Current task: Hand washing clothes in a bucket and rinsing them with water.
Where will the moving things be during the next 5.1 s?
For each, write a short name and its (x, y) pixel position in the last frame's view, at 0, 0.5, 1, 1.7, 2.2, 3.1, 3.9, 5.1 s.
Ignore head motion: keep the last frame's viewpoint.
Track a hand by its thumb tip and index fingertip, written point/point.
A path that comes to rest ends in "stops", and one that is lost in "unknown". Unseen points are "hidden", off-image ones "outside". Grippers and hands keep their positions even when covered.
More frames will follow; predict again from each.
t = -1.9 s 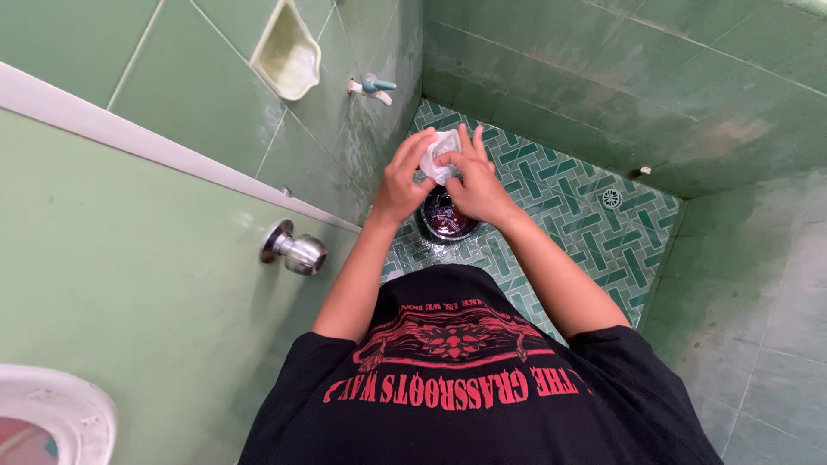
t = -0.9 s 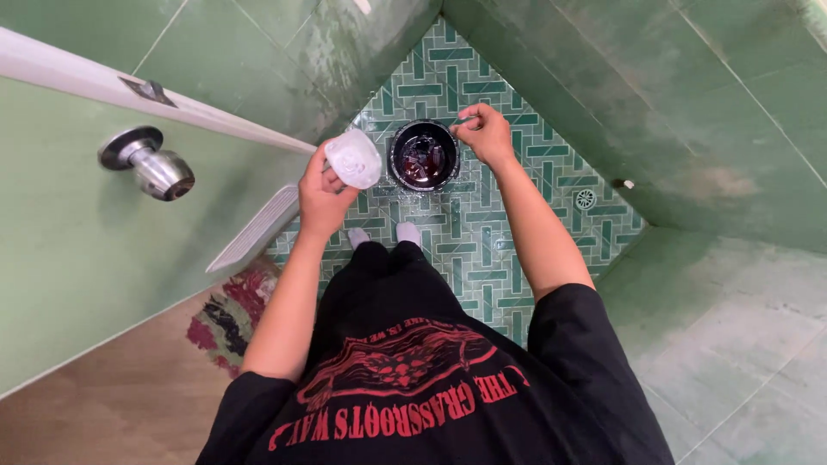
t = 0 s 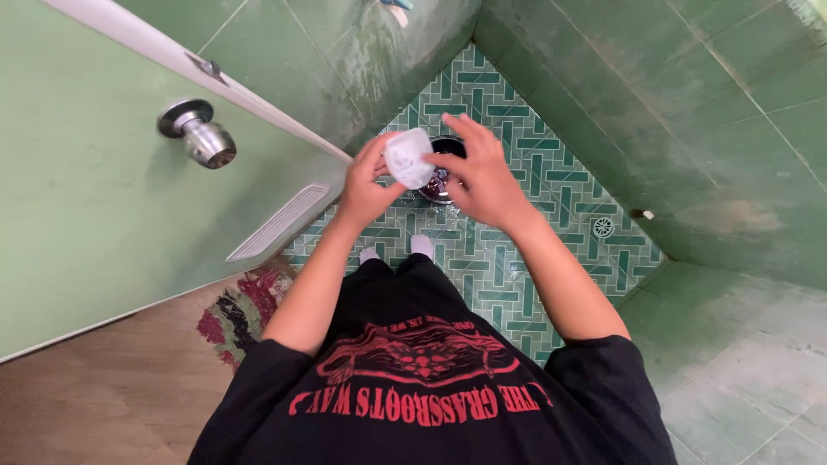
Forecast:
small translucent white plastic container: (410, 158) (446, 169) (428, 144) (413, 79) (412, 65) (417, 42) (422, 45) (403, 79)
blue plastic tap handle: (397, 4) (397, 4) (397, 4) (397, 4) outside stops
left hand: (413, 179)/(399, 132) (433, 187)/(442, 142) (425, 165)/(421, 117) (424, 97)/(408, 73) (420, 74)/(410, 54) (422, 60)/(410, 29) (429, 64)/(414, 35) (419, 97)/(400, 66)
right hand: (456, 180)/(426, 158) (470, 188)/(446, 175) (482, 162)/(490, 160) (417, 45)/outside (408, 50)/outside (420, 47)/(417, 34) (422, 53)/(423, 35) (406, 58)/(419, 10)

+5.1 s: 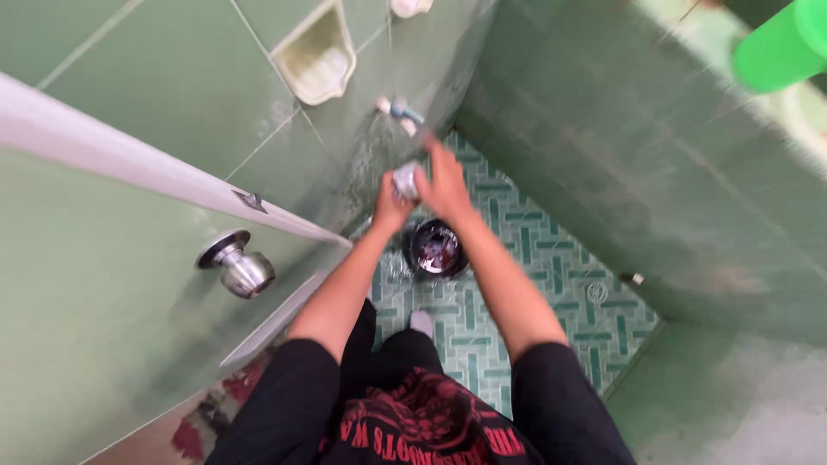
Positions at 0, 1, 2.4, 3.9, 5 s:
small translucent white plastic container: (407, 181) (523, 284) (440, 253) (419, 248) (487, 267)
left hand: (422, 196)/(403, 169) (504, 292)/(513, 258) (429, 274)/(436, 229) (403, 267)/(414, 223) (473, 290)/(476, 245)
right hand: (417, 172)/(428, 133) (509, 322)/(529, 301) (416, 313)/(446, 268) (400, 305)/(413, 262) (487, 331)/(486, 293)

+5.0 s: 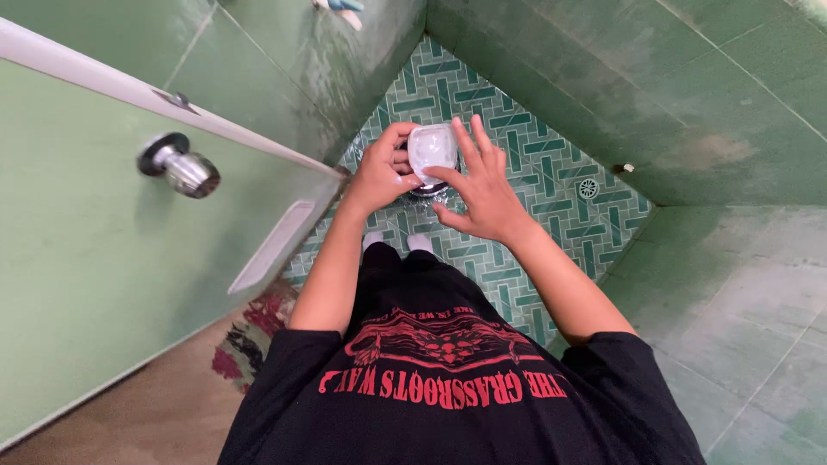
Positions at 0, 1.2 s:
small translucent white plastic container: (433, 152) (427, 118)
left hand: (423, 177)/(420, 131) (424, 136)/(419, 99)
right hand: (435, 208)/(428, 172) (518, 169)/(520, 148)

